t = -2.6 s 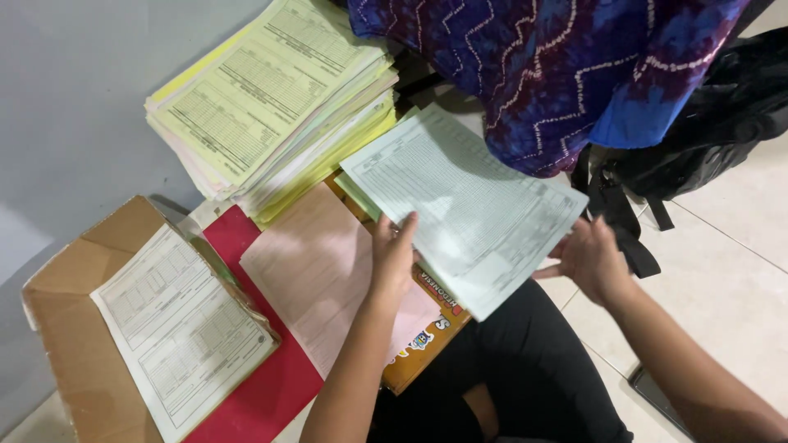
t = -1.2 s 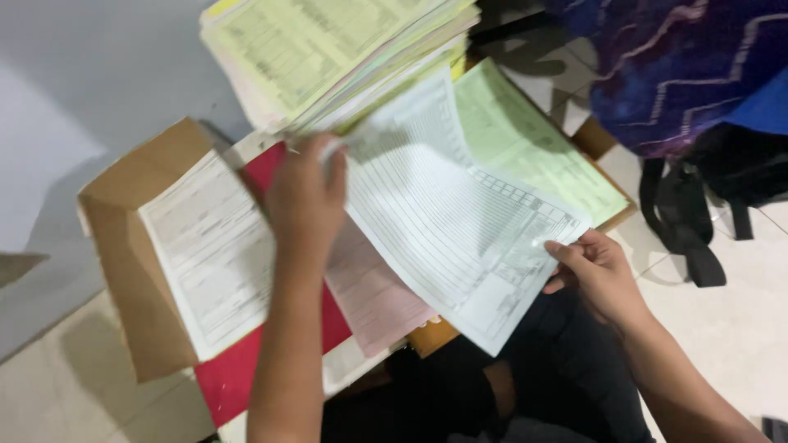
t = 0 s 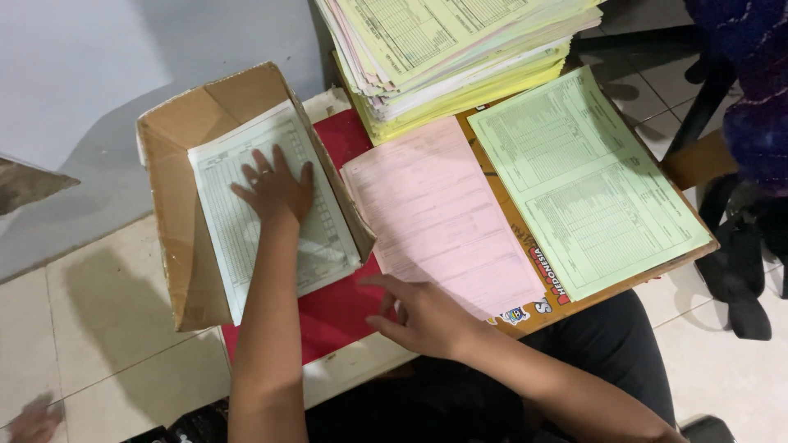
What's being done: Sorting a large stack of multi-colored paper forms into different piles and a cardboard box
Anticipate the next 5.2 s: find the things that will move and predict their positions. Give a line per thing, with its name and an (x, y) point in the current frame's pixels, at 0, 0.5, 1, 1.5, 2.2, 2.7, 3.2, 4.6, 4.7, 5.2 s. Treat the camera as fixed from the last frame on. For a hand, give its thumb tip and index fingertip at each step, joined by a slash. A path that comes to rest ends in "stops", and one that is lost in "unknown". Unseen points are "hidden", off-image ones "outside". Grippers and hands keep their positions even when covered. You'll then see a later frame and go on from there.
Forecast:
yellow form with three tables: (437, 22) (437, 22) (434, 17) (509, 201) (581, 198) (584, 192) (582, 198) (580, 194) (577, 194) (580, 189)
left hand: (307, 164)/(273, 149) (302, 152)/(288, 132) (442, 182)/(442, 153) (422, 133)/(497, 123) (519, 112)/(520, 91) (525, 142)/(505, 106) (518, 149)/(511, 106) (511, 136)/(508, 116) (512, 136)/(507, 117) (473, 223)/(467, 192)
right hand: (370, 321)/(362, 284) (474, 103)/(461, 72) (508, 31)/(493, 30) (644, 293)/(599, 251) (665, 244)/(685, 205) (659, 232)/(683, 203) (652, 229)/(675, 208) (638, 235)/(667, 210) (637, 238)/(656, 218) (539, 276)/(547, 250)

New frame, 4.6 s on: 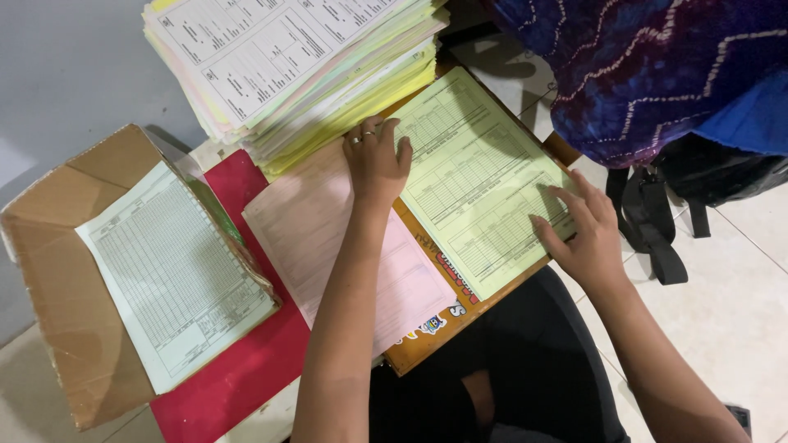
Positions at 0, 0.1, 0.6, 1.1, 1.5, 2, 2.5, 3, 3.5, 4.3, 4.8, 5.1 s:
pale blue form with a ruled table: (176, 276) (176, 276) (176, 276) (176, 276) (176, 276) (176, 276) (176, 276) (176, 276) (176, 276) (159, 262) (157, 271) (154, 278)
left hand: (403, 141)/(395, 122) (404, 140)/(395, 123) (361, 246)/(350, 215) (382, 343)/(309, 296) (350, 338)/(315, 304) (343, 342)/(308, 315) (350, 340)/(315, 312) (353, 336)/(318, 308) (237, 309)/(135, 334) (228, 265)/(182, 247) (231, 273)/(185, 255) (230, 273)/(185, 256)
right hand: (530, 218)/(548, 189) (532, 219)/(543, 197) (439, 281)/(441, 254) (394, 316)/(393, 261) (353, 183)/(342, 149) (300, 101)/(275, 95) (299, 75)/(304, 70) (307, 73)/(319, 77) (291, 85)/(295, 75) (293, 84)/(300, 87) (301, 79)/(311, 86) (299, 84)/(304, 73)

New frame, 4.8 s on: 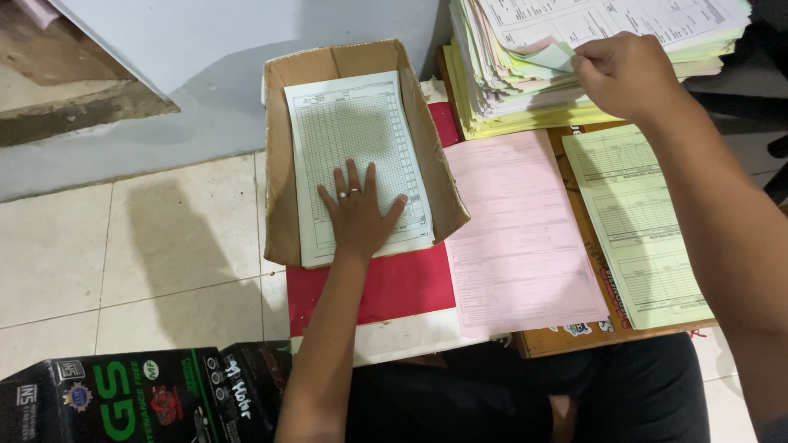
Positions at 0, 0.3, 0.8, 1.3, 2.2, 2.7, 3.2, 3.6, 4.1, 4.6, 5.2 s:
white form with four printed panels: (613, 15) (613, 15) (610, 10) (614, 9) (660, 6) (621, 164) (595, 269) (563, 174) (368, 143) (352, 169) (402, 173)
left hand: (403, 198)/(369, 166) (402, 198)/(369, 166) (401, 197)/(368, 165) (402, 197)/(367, 165) (403, 198)/(391, 192) (470, 192)/(472, 179) (506, 273)/(505, 246) (447, 216)/(464, 201) (316, 200)/(326, 183) (343, 206)/(312, 200) (511, 203)/(490, 160)
right hand: (581, 61)/(575, 71) (568, 65)/(574, 58) (559, 67)/(575, 64) (571, 48)/(573, 58) (624, 25)/(634, 41) (666, 262)/(668, 241) (656, 344)/(655, 314) (616, 300)/(624, 269) (470, 197)/(464, 193) (607, 267)/(613, 248) (668, 291)/(686, 259)

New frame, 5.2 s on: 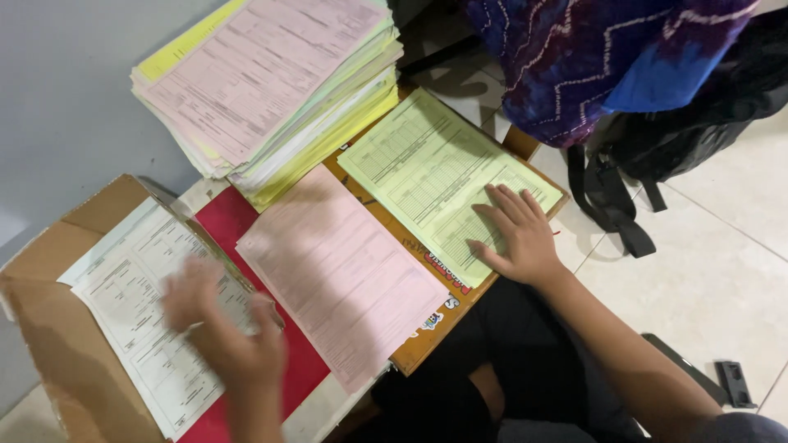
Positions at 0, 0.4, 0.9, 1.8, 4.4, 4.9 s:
left hand: (252, 295)/(214, 267) (404, 237)/(379, 203) (187, 335)/(162, 316) (224, 326)/(193, 310) unknown
right hand: (471, 246)/(474, 207) (468, 246)/(475, 205) (479, 244)/(480, 208) (479, 236)/(477, 208) stops

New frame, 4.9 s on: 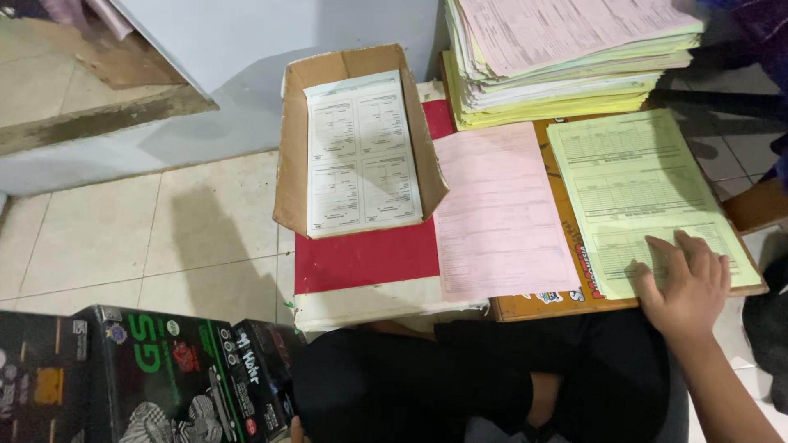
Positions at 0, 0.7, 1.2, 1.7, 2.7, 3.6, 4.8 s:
pink printed form: (579, 25) (579, 25) (579, 25) (569, 7) (686, 104) (583, 186) (506, 212)
right hand: (640, 267)/(653, 240) (644, 268)/(655, 241) (637, 276)/(661, 248) (648, 274)/(664, 250) (674, 257)/(689, 236) (633, 215)/(618, 187) (551, 195)/(555, 193)

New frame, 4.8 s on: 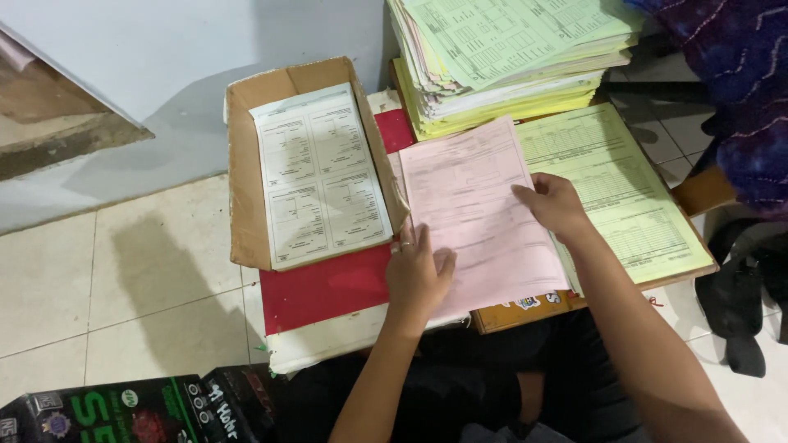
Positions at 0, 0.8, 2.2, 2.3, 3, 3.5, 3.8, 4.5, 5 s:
light green printed form: (517, 31) (517, 31) (517, 20) (517, 20) (532, 14) (598, 177) (608, 238) (601, 208) (594, 206)
left hand: (456, 255)/(427, 225) (462, 275)/(433, 237) (468, 236)/(454, 198) (470, 235)/(454, 197) (462, 232)/(459, 203) (502, 201)/(513, 207) (549, 187)/(536, 201) (535, 168)/(524, 129) (525, 152)/(524, 141)
right hand: (518, 192)/(521, 189) (482, 220)/(490, 190) (496, 69)/(482, 65) (505, 63)/(486, 59) (569, 35)/(558, 42) (720, 255)/(715, 254) (726, 290)/(711, 297) (673, 260)/(681, 251) (674, 257)/(684, 249)

